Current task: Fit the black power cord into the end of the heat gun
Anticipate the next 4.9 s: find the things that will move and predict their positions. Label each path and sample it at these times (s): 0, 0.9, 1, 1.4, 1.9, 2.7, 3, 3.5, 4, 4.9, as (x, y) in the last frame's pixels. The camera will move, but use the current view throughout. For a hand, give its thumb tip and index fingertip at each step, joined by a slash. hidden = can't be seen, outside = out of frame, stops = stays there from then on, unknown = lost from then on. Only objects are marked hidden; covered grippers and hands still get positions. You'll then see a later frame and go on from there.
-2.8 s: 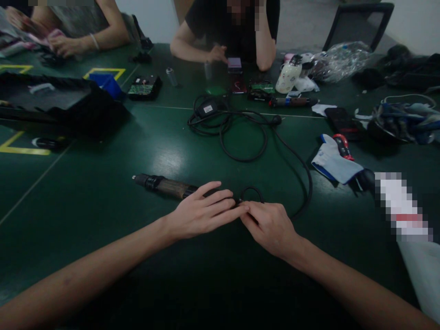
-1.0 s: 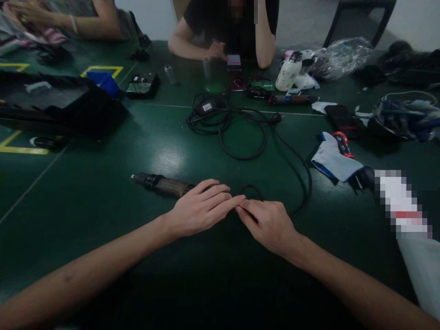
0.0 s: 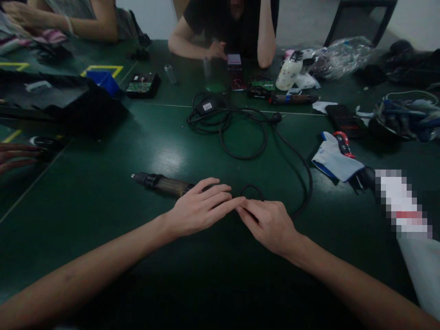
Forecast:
black and brown heat gun: (181, 188) (165, 175) (149, 171) (92, 172) (62, 180) (107, 172) (150, 178) (165, 181) (157, 175) (173, 182)
black power cord: (252, 134) (251, 133) (247, 133) (233, 131) (226, 131) (244, 134) (248, 135) stops
left hand: (226, 208)/(244, 200) (213, 179)/(213, 175) (201, 167)/(200, 163) (151, 139)/(144, 135) (120, 138)/(109, 136) (191, 168)/(189, 162) (230, 223)/(234, 214) (237, 239)/(239, 221) (164, 149)/(162, 162) (187, 162)/(176, 176)
right hand: (240, 209)/(241, 212) (247, 207)/(237, 191) (248, 206)/(237, 191) (249, 206)/(239, 195) (249, 206)/(239, 197) (248, 207)/(238, 202) (250, 208)/(240, 207) (246, 209)/(239, 208) (240, 214)/(236, 209) (241, 215)/(242, 213)

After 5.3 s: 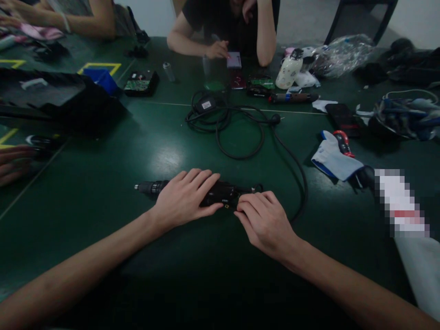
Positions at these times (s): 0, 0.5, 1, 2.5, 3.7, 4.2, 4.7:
black and brown heat gun: (186, 191) (183, 187) (175, 200) (174, 204) stops
left hand: (221, 203)/(218, 180) (219, 199)/(224, 178) (221, 216)/(218, 198) (224, 218)/(229, 208) stops
right hand: (239, 212)/(238, 211) (245, 206)/(244, 207) (236, 219)/(236, 217) (236, 220)/(239, 223) stops

